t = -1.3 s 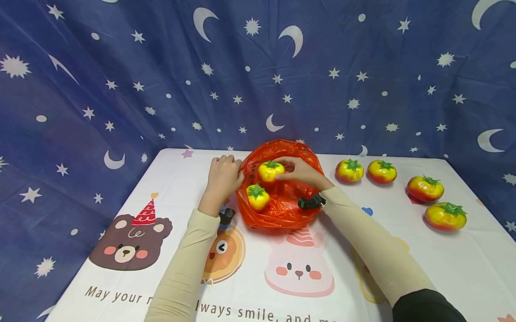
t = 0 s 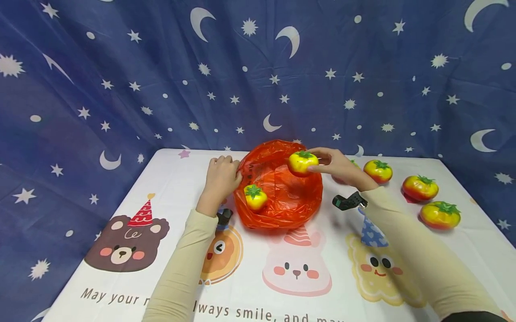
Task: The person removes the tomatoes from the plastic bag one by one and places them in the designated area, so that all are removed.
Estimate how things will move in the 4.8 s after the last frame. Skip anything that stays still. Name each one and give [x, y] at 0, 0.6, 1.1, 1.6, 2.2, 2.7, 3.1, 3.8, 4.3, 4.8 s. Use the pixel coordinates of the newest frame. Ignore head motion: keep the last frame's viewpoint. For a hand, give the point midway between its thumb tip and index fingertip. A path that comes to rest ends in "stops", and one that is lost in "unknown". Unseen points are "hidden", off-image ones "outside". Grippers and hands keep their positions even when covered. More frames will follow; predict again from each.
yellow-red tomato: [303, 163] [327, 165] [343, 174] [359, 179] [369, 183] [371, 185] stops
right hand: [306, 162] [329, 163] [348, 169] [365, 176] [375, 180] [377, 183] unknown

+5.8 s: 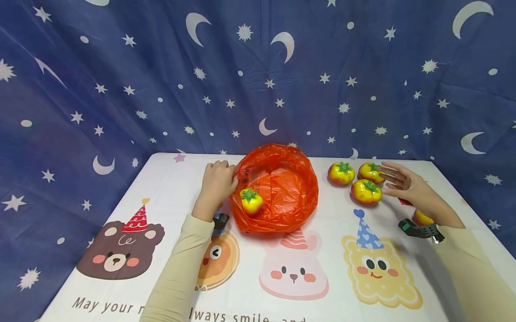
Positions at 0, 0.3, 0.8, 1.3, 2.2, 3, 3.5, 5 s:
right hand: [379, 176] [370, 170] [339, 167] [299, 170] [254, 189] [251, 197] [254, 194] [252, 192]

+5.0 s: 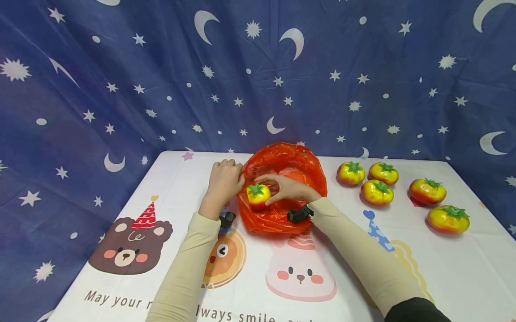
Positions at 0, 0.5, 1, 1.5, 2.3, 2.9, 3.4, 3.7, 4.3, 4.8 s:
yellow-red tomato: [259, 196] [259, 196] [259, 194] [265, 191] [284, 180] [313, 173] [341, 171] [360, 170] [396, 176] [405, 195]
right hand: [259, 192] [259, 192] [261, 191] [268, 188] [288, 179] [318, 172] [347, 168] [367, 168] [403, 177] [412, 194]

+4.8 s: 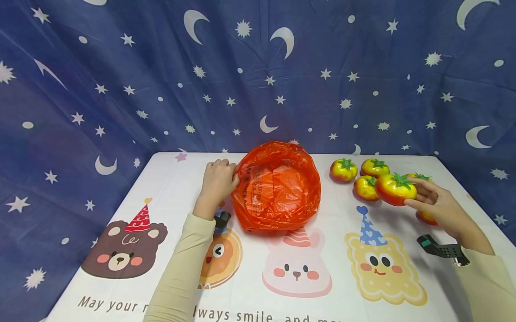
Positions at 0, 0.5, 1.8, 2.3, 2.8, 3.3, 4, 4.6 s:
yellow-red tomato: [396, 190] [391, 202] [388, 219] stops
right hand: [403, 189] [396, 202] [394, 218] [396, 217] [397, 215] [402, 213] [408, 200] [387, 175]

